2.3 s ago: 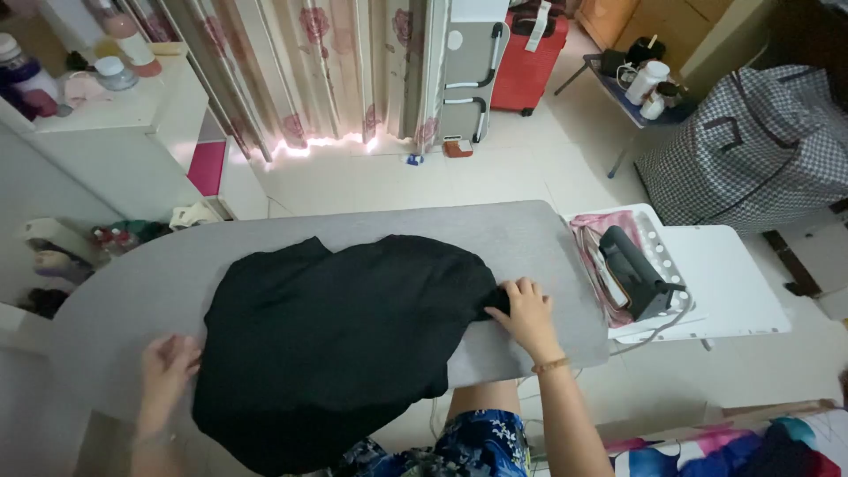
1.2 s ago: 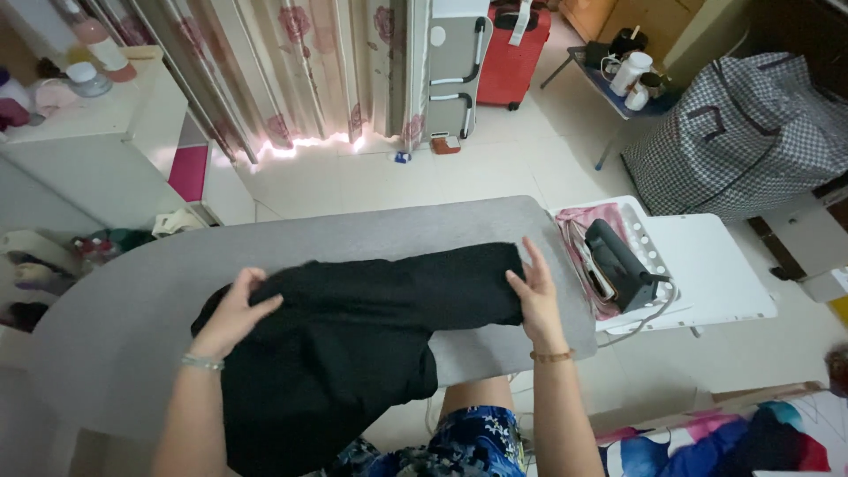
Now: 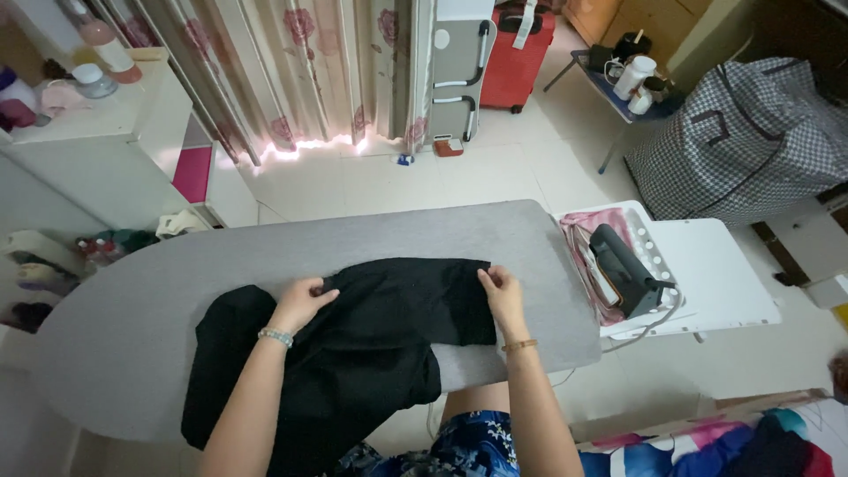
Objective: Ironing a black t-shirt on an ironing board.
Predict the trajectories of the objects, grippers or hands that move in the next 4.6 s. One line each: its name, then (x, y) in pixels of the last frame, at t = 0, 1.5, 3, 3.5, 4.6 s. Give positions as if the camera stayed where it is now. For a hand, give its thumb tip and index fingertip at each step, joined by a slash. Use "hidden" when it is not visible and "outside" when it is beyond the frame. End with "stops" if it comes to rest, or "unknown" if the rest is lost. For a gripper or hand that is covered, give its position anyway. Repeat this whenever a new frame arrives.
black t-shirt: (331, 360) (341, 345) (332, 345) stops
left hand: (337, 292)/(327, 289) (346, 260)/(331, 235) (428, 290)/(429, 255) (453, 308)/(449, 268) (427, 321)/(404, 283)
right hand: (483, 271)/(481, 277) (495, 254)/(509, 233) (502, 312)/(516, 293) (457, 276)/(450, 255) (593, 271)/(622, 251)

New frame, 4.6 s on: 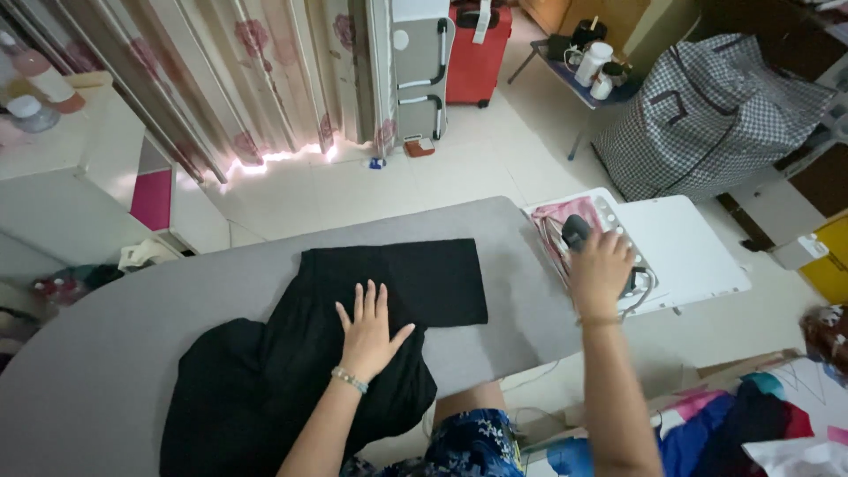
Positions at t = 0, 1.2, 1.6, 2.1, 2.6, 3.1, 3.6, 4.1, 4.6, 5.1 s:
dark grey clothes iron: (592, 254) (474, 301) (468, 290) (489, 253) (449, 286) (436, 268) (463, 244) (442, 295) (422, 267) (472, 261)
left hand: (411, 324)/(384, 288) (413, 348)/(408, 346) stops
right hand: (570, 255)/(595, 232) (469, 305)/(482, 280) (459, 289)/(488, 270) (474, 233)/(507, 242) (439, 278)/(473, 270) (422, 257)/(456, 250) (447, 223)/(477, 230) (434, 282)/(465, 280) (410, 246)/(438, 249) (464, 239)/(492, 247)

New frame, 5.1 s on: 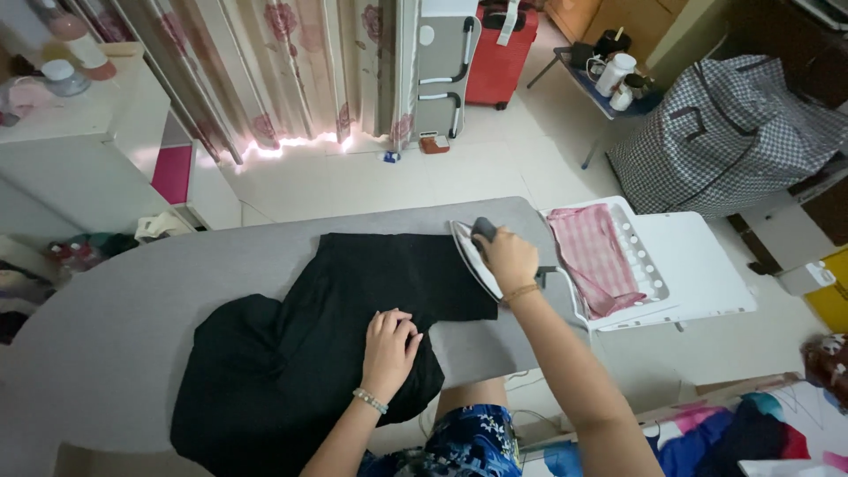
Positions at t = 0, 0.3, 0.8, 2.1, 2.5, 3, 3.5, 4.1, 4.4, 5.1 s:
black t-shirt: (318, 347) (318, 347) (318, 347) (318, 347) (318, 347) (318, 347) (318, 347) (318, 347) (318, 347) (341, 351)
dark grey clothes iron: (485, 257) (522, 266) (448, 286) (458, 274) (533, 256) (623, 246) (609, 258) (603, 253) (604, 261) (604, 261)
left hand: (418, 337)/(413, 337) (417, 338)/(413, 338) (418, 339)/(413, 337) (417, 341)/(412, 340) (441, 320)/(439, 300) (455, 326)/(451, 296) (453, 323)/(452, 297) (448, 341)/(452, 320) (313, 361)/(308, 336) (242, 346)/(223, 351)
right hand: (477, 235)/(503, 246) (513, 245)/(539, 259) (438, 269)/(464, 277) (451, 259)/(476, 265) (524, 242)/(548, 244) (614, 228)/(642, 238) (594, 241)/(620, 248) (590, 237)/(614, 239) (542, 263)/(560, 252) (461, 280)/(481, 280)

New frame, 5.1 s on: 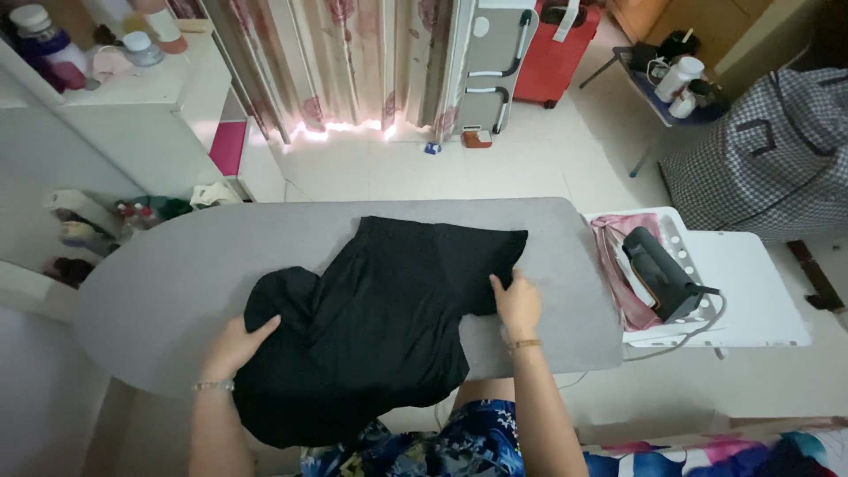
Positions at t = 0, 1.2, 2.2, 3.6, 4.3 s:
black t-shirt: (371, 331) (406, 295) (425, 301) (455, 321) (455, 322)
left hand: (279, 316)/(260, 319) (271, 200)/(236, 208) (304, 356)/(314, 367) (414, 352)/(419, 342) (389, 324)/(365, 295)
right hand: (493, 275)/(513, 277) (656, 156)/(664, 163) (554, 344)/(552, 335) (439, 271)/(438, 265) (440, 279)/(443, 285)

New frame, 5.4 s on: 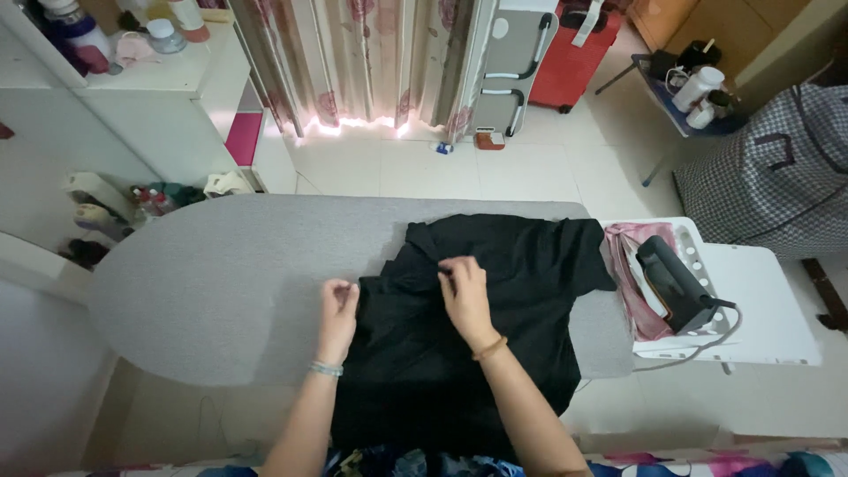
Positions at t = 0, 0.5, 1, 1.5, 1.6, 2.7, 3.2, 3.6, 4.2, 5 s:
black t-shirt: (470, 331) (472, 331) (475, 327) (471, 326) (471, 327) (471, 331) (470, 330) (452, 329) stops
left hand: (353, 282)/(346, 284) (406, 287)/(399, 284) (402, 267)/(399, 275) (395, 277)/(394, 284) (395, 282)/(387, 275) (416, 320)/(416, 328) (381, 309)/(380, 288) (328, 247)/(299, 258) (258, 267)/(223, 243) (254, 278)/(237, 285)
right hand: (439, 275)/(438, 269) (406, 320)/(409, 300) (412, 307)/(412, 301) (418, 300)/(423, 307) (425, 288)/(431, 305) (420, 288)/(419, 298) (430, 286)/(424, 249) (403, 273)/(400, 249) (371, 273)/(374, 256) (350, 290)/(346, 277)

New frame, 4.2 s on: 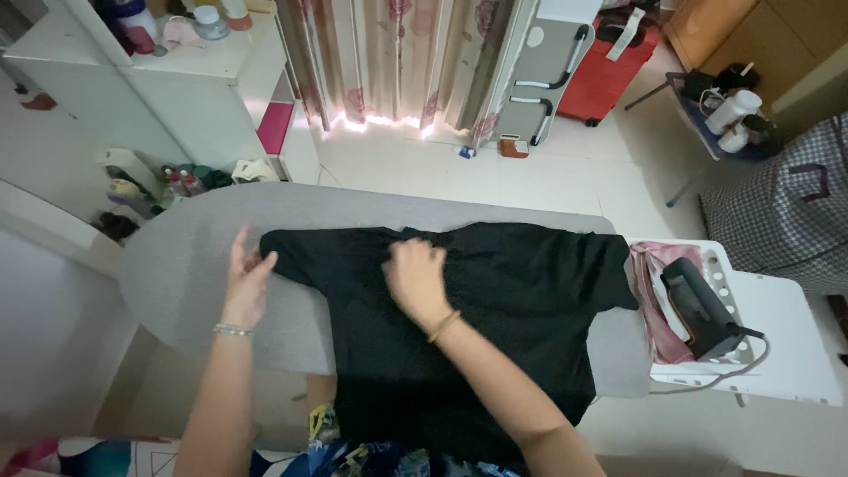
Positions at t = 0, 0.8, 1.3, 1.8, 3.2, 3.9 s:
left hand: (282, 251)/(250, 225) (275, 262)/(258, 267) (295, 267)/(278, 268) (287, 291)/(263, 281) (288, 254)/(294, 258) (290, 231)/(275, 224)
right hand: (389, 267)/(394, 251) (367, 282)/(364, 269) (352, 297)/(359, 276) (334, 336)/(344, 308) (336, 330)/(342, 327) (397, 201)/(414, 191)

